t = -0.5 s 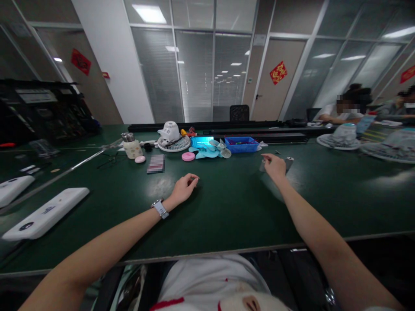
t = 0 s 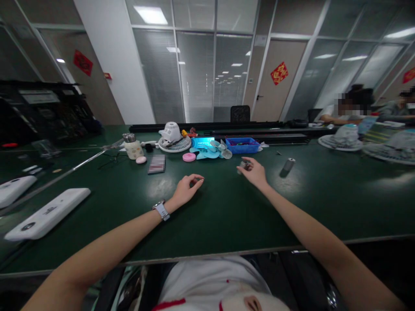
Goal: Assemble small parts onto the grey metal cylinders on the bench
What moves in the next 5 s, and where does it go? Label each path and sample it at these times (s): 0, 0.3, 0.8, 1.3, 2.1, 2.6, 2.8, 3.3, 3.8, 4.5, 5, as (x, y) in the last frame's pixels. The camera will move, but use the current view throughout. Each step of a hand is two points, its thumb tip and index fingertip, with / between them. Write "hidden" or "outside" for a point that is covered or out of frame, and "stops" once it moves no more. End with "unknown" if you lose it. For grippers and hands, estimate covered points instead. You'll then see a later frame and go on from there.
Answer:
short grey metal cylinder: (244, 166) (210, 186) (209, 186) (260, 163) (261, 165) (261, 165) (261, 165) (261, 165) (261, 165) (220, 177) (211, 187)
left hand: (202, 181)/(203, 179) (208, 183)/(211, 181) (206, 177)/(207, 176) (204, 184)/(204, 182) (196, 181)/(199, 179) (197, 182)/(200, 180) (197, 181)/(199, 180) (197, 182)/(199, 180) (198, 182)/(200, 181) (208, 184)/(210, 177) (212, 183)/(213, 184)
right hand: (239, 168)/(242, 159) (206, 193)/(204, 176) (205, 195)/(204, 178) (255, 164)/(260, 155) (212, 188)/(206, 188) (266, 160)/(262, 158) (265, 158)/(261, 155) (265, 159)/(261, 155) (264, 159)/(261, 157) (217, 182)/(217, 174) (208, 194)/(206, 184)

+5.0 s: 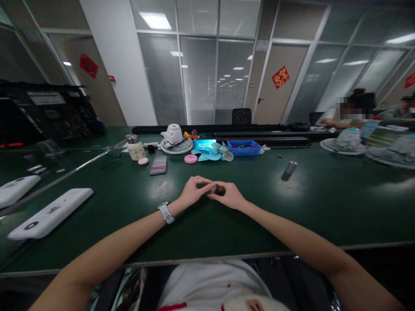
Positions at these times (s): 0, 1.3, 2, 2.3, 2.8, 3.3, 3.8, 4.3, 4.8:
short grey metal cylinder: (213, 189) (262, 168) (262, 168) (262, 168) (262, 168) (245, 169) (213, 188) (214, 186) (262, 168)
left hand: (214, 186)/(214, 186) (198, 180)/(199, 181) (198, 181)/(199, 182) (199, 181)/(199, 182) (199, 182)/(199, 183) (204, 184)/(204, 180) (210, 184)/(212, 181) (208, 180)/(208, 178) (205, 184)/(203, 184)
right hand: (209, 196)/(207, 186) (207, 198)/(199, 188) (265, 162)/(263, 159) (266, 163)/(263, 159) (265, 162)/(263, 160) (242, 171)/(243, 168) (210, 195)/(208, 189) (210, 192)/(209, 185) (259, 168)/(262, 167)

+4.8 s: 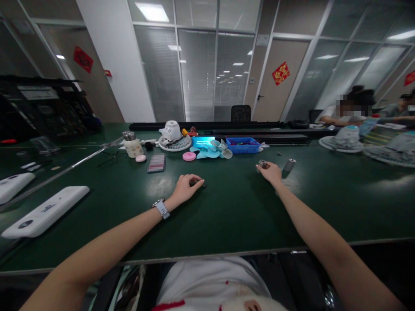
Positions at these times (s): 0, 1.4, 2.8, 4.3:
short grey metal cylinder: (261, 166) (260, 166) (251, 166) (262, 166)
left hand: (203, 182)/(202, 182) (195, 181)/(195, 184) (201, 179)/(204, 179) (206, 185)/(206, 184)
right hand: (257, 166)/(261, 165) (265, 160)/(262, 158) (247, 167)/(250, 164) (259, 165)/(263, 163)

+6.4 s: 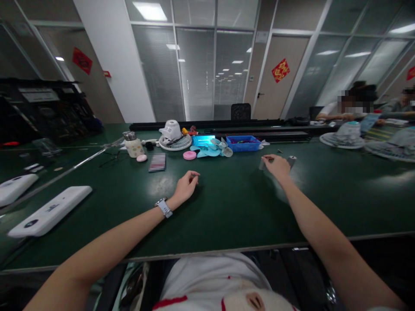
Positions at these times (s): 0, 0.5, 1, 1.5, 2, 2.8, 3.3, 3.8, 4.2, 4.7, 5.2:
short grey metal cylinder: (262, 163) (235, 169) (212, 183) (213, 183) (259, 162) (259, 162) (259, 162) (259, 162) (259, 162) (259, 162) (242, 165)
left hand: (197, 177)/(199, 175) (202, 178)/(204, 175) (212, 180)/(214, 177) (206, 181)/(208, 180) (197, 178)/(203, 178) (192, 181)/(194, 189) (193, 181)/(192, 188) (195, 181)/(193, 189) (195, 182)/(193, 189) (195, 182)/(193, 190) (197, 180)/(197, 189)
right hand: (263, 158)/(265, 157) (233, 170)/(232, 167) (209, 189)/(208, 187) (211, 186)/(209, 180) (257, 162)/(260, 162) (217, 182)/(210, 182) (265, 158)/(262, 154) (263, 157)/(261, 153) (263, 157)/(261, 154) (261, 158)/(260, 155) (240, 166)/(243, 161)

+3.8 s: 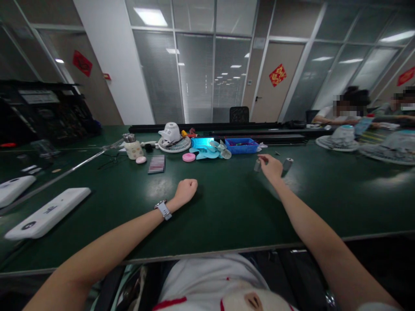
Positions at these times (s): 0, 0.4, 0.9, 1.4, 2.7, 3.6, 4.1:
short grey metal cylinder: (257, 164) (257, 164) (257, 164) (241, 167) (243, 162) (257, 164) (257, 164)
left hand: (194, 183)/(192, 191) (195, 184)/(192, 191) (195, 184)/(193, 191) (196, 182)/(196, 191) (205, 186)/(205, 186) (199, 180)/(196, 179) (198, 180)/(198, 179)
right hand: (261, 159)/(259, 156) (261, 159)/(259, 156) (259, 161)/(258, 157) (239, 168)/(241, 164) (241, 164)/(244, 160) (205, 194)/(198, 189) (254, 157)/(250, 153)

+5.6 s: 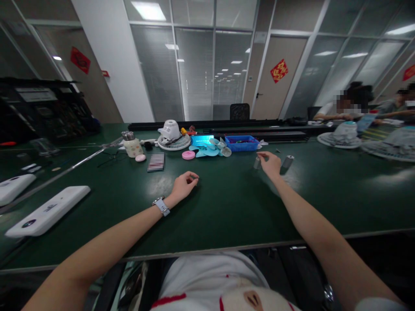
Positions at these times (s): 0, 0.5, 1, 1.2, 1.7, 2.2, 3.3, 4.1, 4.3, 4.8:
short grey metal cylinder: (257, 162) (257, 162) (242, 164) (214, 179) (209, 184) (211, 182) (260, 162) stops
left hand: (197, 179)/(198, 178) (198, 180)/(198, 179) (204, 179)/(204, 176) (207, 181)/(209, 175) (209, 180)/(210, 180) (203, 180)/(203, 181) (197, 177)/(198, 177) stops
right hand: (261, 156)/(257, 153) (258, 157)/(257, 154) (238, 166)/(241, 162) (211, 183)/(211, 175) (205, 192)/(204, 182) (208, 187)/(207, 178) (206, 190)/(199, 187) (204, 186)/(202, 186) (240, 159)/(238, 159) (263, 156)/(262, 156)

